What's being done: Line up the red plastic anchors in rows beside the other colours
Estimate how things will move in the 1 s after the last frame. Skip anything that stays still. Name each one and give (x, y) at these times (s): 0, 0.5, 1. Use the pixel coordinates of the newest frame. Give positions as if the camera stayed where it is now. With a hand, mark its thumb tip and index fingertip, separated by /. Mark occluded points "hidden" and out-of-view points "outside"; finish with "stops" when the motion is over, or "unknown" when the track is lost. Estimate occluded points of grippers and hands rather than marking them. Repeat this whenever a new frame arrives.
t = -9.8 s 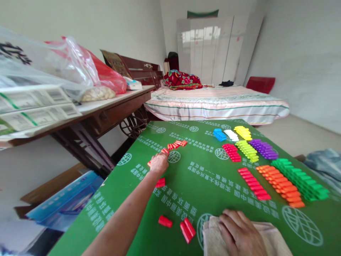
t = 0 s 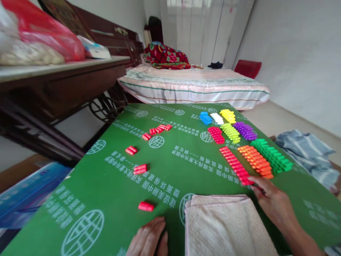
red plastic anchor piece: (146, 207) (146, 207) (156, 207)
right hand: (255, 186)/(249, 180) (239, 194)/(237, 187) (212, 210)/(204, 211)

